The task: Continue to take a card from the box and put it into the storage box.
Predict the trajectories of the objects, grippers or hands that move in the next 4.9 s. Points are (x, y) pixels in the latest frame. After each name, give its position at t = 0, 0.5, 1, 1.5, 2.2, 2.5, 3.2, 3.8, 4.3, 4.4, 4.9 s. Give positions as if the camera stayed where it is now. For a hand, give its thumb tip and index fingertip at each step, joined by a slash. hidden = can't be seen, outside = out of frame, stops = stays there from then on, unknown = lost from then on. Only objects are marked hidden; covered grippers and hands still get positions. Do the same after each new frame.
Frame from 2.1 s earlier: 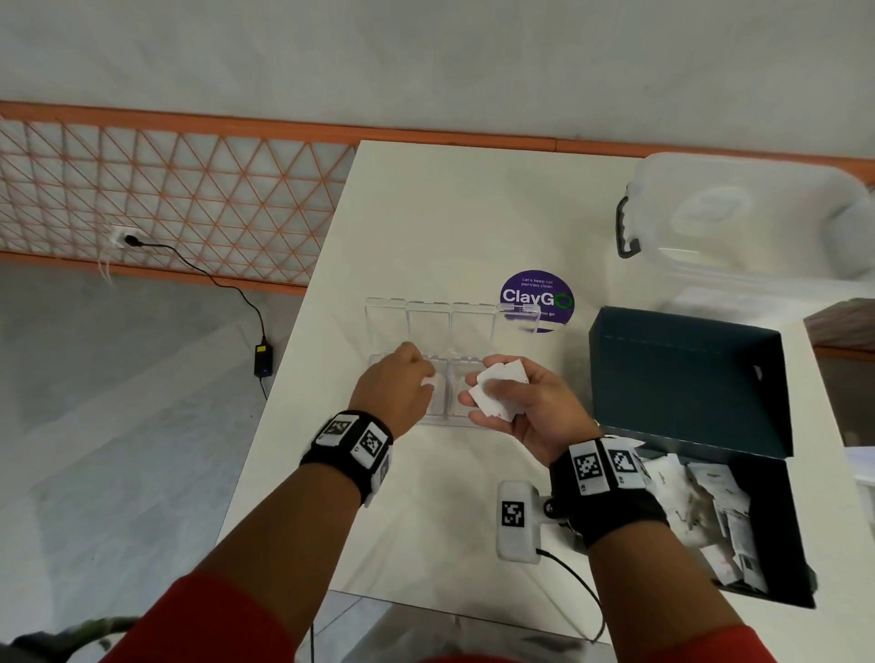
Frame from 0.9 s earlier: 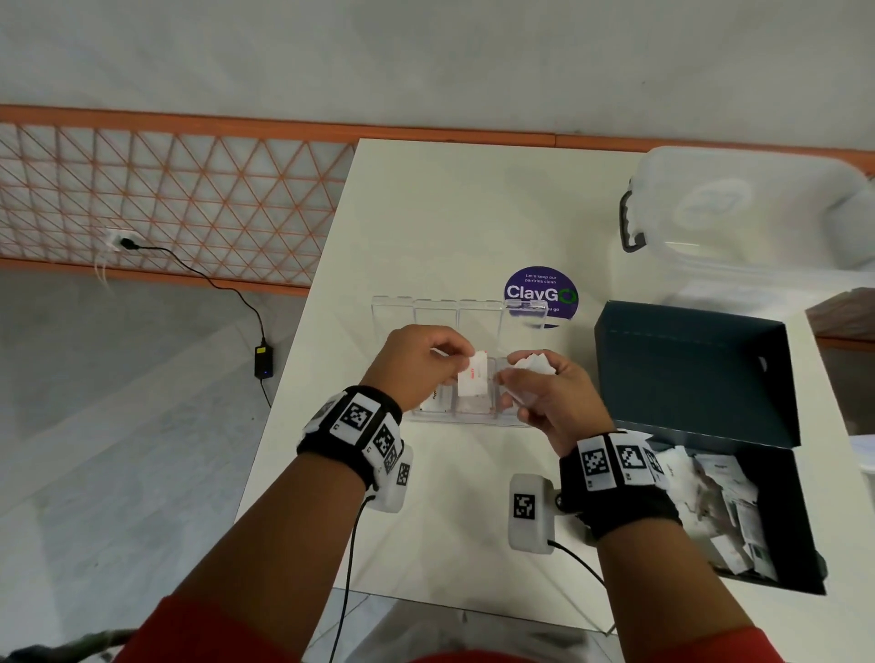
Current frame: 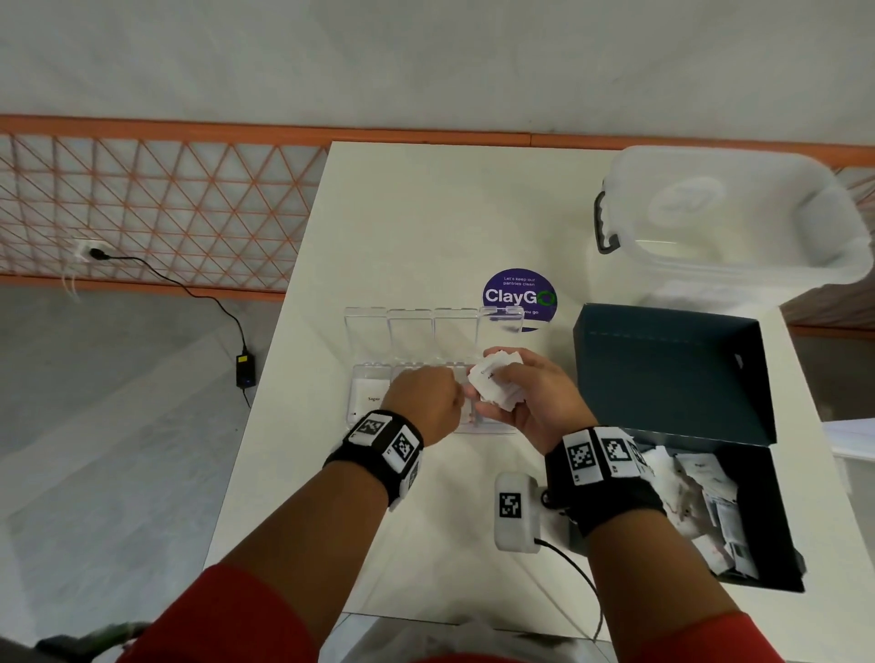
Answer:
small bunch of white packets: (495, 379) (507, 373) (507, 377) (479, 390) (481, 377) (476, 381) (466, 372) (466, 359) (460, 366) (467, 370) (473, 387)
white packet with black print: hidden (479, 364) (472, 377) (450, 383) (413, 391) (415, 400) (410, 407) (404, 415) hidden hidden hidden
white packet with black print: hidden hidden hidden hidden hidden hidden (429, 379) (429, 378) (415, 387) (409, 384) (418, 398)
left hand: (458, 388)/(452, 402) (482, 383)/(486, 348) (456, 380)/(461, 351) (455, 369)/(464, 339) (408, 367)/(415, 355) (405, 389)/(416, 380) (416, 369)/(435, 349) (422, 373)/(413, 370) (407, 388)/(423, 369) (400, 380)/(414, 366) (412, 389)/(420, 378)
right hand: (493, 374)/(483, 357) (481, 371)/(491, 362) (481, 386)/(495, 369) (462, 386)/(460, 367) (459, 383)/(468, 366) (454, 382)/(458, 365) (444, 383)/(447, 361) (441, 377)/(450, 355) (449, 368)/(454, 355) (461, 372)/(463, 358) (467, 390)/(468, 376)

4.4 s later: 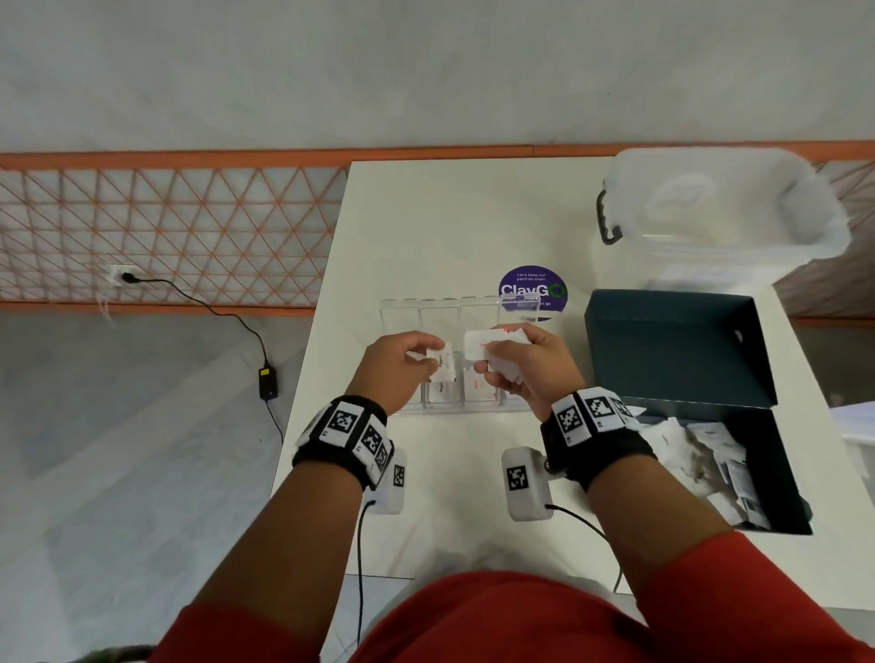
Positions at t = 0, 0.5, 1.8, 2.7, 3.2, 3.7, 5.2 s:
small bunch of white packets: (494, 347) (499, 363) (512, 386) (533, 370) (524, 364) (526, 369) (512, 368)
white packet with black print: (442, 364) (446, 382) (443, 384) hidden hidden hidden hidden
white packet with red print: hidden hidden (466, 351) (485, 380) (484, 382) (482, 384) hidden
white packet with black print: hidden hidden hidden hidden (496, 368) (457, 351) hidden
left hand: (434, 360)/(446, 346) (442, 373)/(448, 364) (449, 344)/(447, 334) (485, 371)/(479, 369) (491, 342)/(486, 328) (441, 336)/(439, 329) (493, 373)/(503, 349)
right hand: (488, 349)/(490, 337) (494, 365)/(494, 353) (501, 383)/(494, 371) (525, 365)/(522, 353) (500, 378)/(504, 362) (500, 381)/(502, 368) (495, 375)/(494, 363)

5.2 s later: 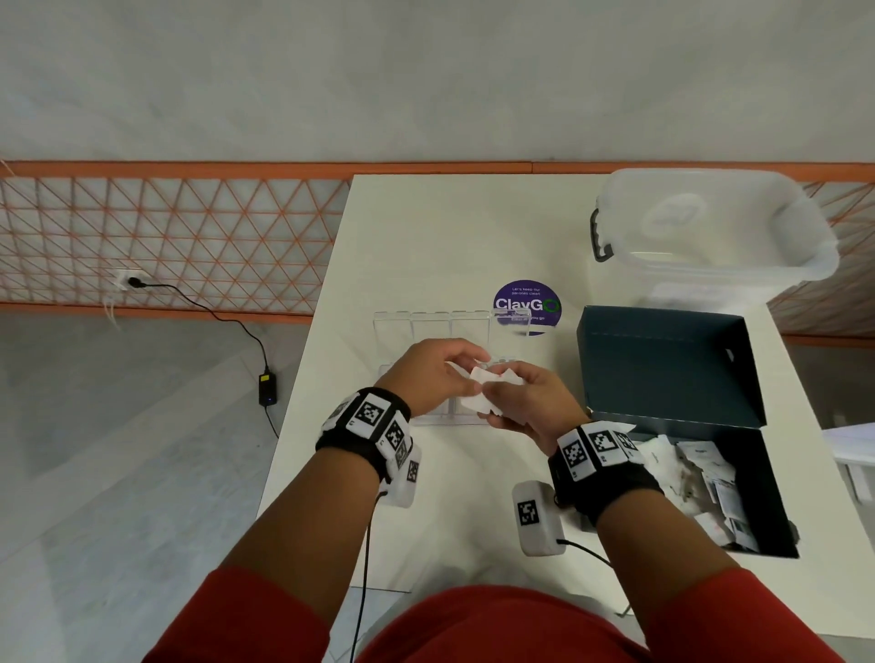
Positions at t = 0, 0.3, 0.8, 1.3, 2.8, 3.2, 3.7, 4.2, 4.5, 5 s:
small bunch of white packets: (500, 383) (519, 377) (534, 384) (530, 399) (502, 421) (495, 410) (507, 393) (521, 379) (514, 387) (516, 386)
left hand: (481, 387)/(491, 363) (467, 370)/(472, 363) (457, 371)/(466, 368) (470, 387)/(474, 383) (425, 372)/(427, 363) (431, 387)/(435, 382) (470, 385)/(480, 368) (484, 386)/(491, 364) (470, 366)/(477, 363) (464, 380)/(470, 375)
right hand: (484, 389)/(484, 377) (491, 392)/(498, 375) (506, 399)/(514, 382) (536, 406)/(516, 383) (494, 409)/(481, 399) (495, 413)/(482, 388) (482, 402)/(486, 390) (494, 382)/(501, 371) (483, 397)/(491, 383) (509, 406)/(505, 384)

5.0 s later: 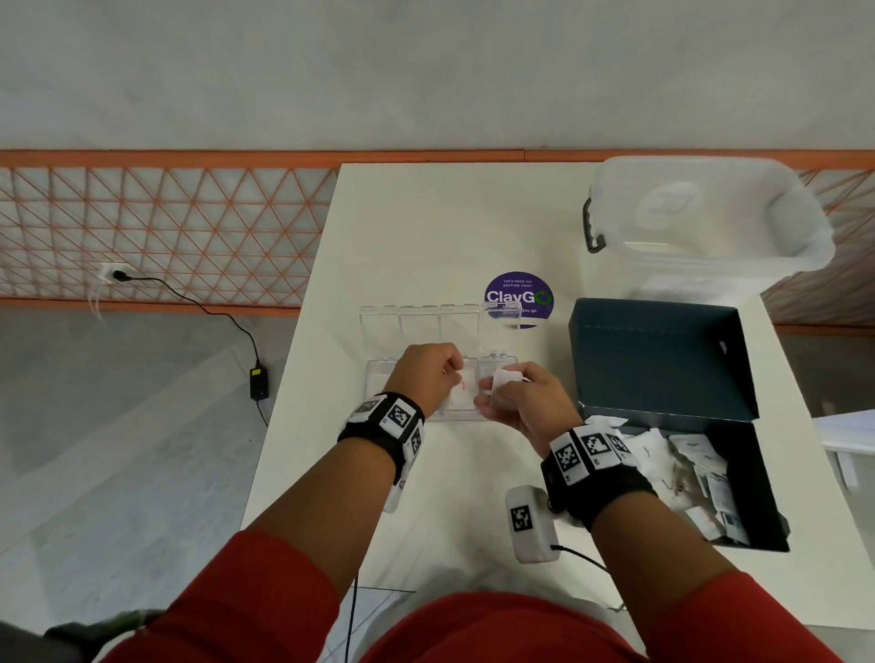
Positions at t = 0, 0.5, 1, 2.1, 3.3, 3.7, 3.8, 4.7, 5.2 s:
thick bunch of white packets: hidden hidden hidden hidden hidden hidden hidden (613, 464) (634, 407)
white packet with red print: hidden (479, 376) (477, 383) (471, 388) stops
left hand: (454, 375)/(460, 370) (479, 358)/(477, 353) (476, 376)/(483, 366) (470, 377)/(477, 364) (595, 479)/(595, 406) (595, 477)/(594, 404) (596, 476)/(594, 405) (598, 474)/(594, 404) (649, 406)/(632, 362)
right hand: (499, 402)/(495, 379) (483, 391)/(471, 373) (496, 370)/(492, 357) (571, 358)/(569, 351) (585, 446)/(600, 441) (597, 478)/(588, 455) (600, 474)/(591, 459) (620, 499)/(623, 486) (632, 446)/(613, 436)

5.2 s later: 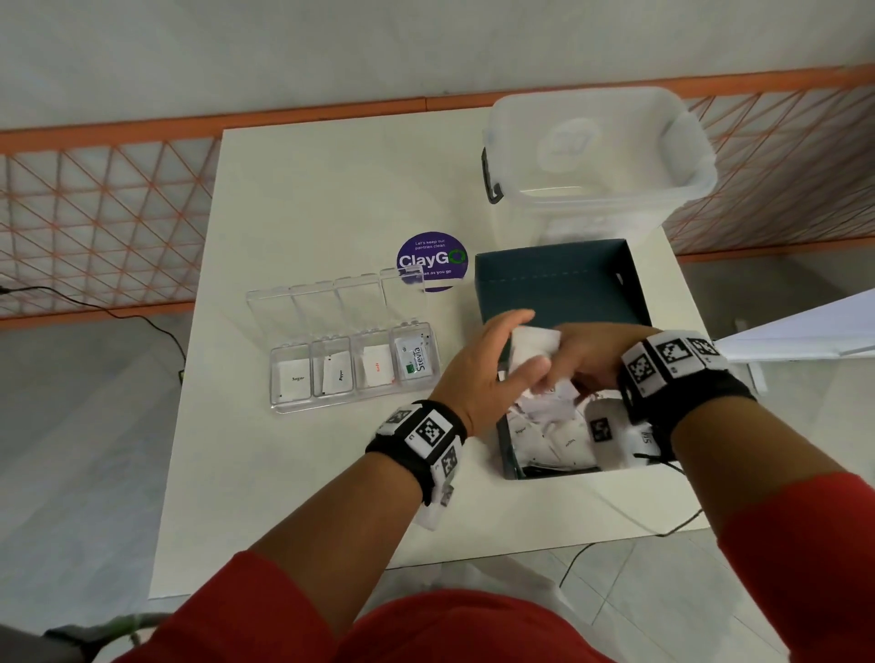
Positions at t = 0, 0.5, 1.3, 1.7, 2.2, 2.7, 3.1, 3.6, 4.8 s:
thick bunch of white packets: (536, 358) (417, 329) (373, 357) (370, 381) (439, 352) (420, 348) (385, 371) (381, 358) (443, 332)
white packet with red print: hidden hidden (340, 342) (337, 344) (364, 360) (376, 365) hidden hidden hidden
Stevia packet with green logo: hidden hidden hidden hidden hidden (414, 326) (378, 346) (356, 345) (416, 362)
left hand: (546, 356)/(531, 313) (385, 282)/(409, 278) (329, 333)/(351, 318) (328, 329)/(319, 313) (354, 336)/(364, 333) (358, 347)/(374, 345) (364, 333)/(356, 325) (344, 348)/(345, 335) (424, 375)/(428, 371)
right hand: (536, 397)/(522, 389) (397, 316)/(386, 287) (362, 347)/(363, 319) (346, 358)/(345, 352) (437, 330)/(431, 319) (420, 336)/(405, 313) (367, 371)/(362, 342) (371, 344)/(370, 322) (438, 318)/(441, 301)

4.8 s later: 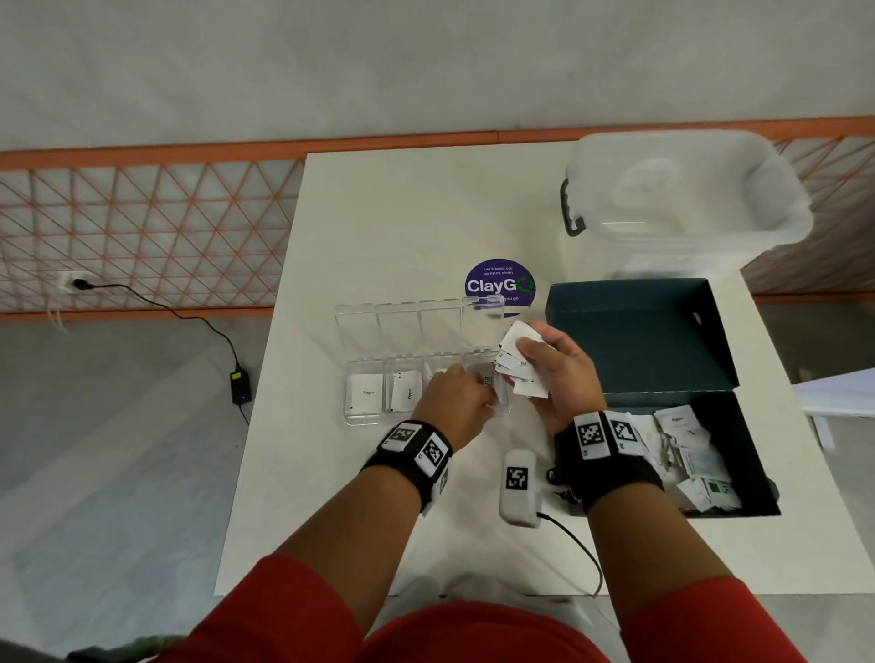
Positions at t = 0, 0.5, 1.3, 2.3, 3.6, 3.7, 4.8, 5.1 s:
thick bunch of white packets: (521, 360) (486, 364) (463, 370) (461, 376) (538, 365) (546, 368) (519, 365) (522, 360)
Stevia packet with green logo: hidden hidden (449, 359) (441, 361) (478, 381) (482, 381) (481, 391) (481, 391)
Stevia packet with green logo: hidden hidden hidden hidden (528, 354) (537, 355) (500, 366) (485, 360)
left hand: (495, 400)/(497, 396) (466, 336)/(457, 327) (386, 345)/(389, 342) (422, 347)/(427, 345) (470, 374)/(473, 360) (477, 374)/(481, 358) (494, 343)/(488, 327) (468, 346)/(478, 320)
right hand: (517, 345)/(520, 329) (486, 351)/(483, 331) (451, 372)/(457, 341) (444, 375)/(451, 343) (518, 355)/(536, 327) (526, 358)/(544, 330) (495, 360)/(506, 333) (491, 361)/(504, 327)

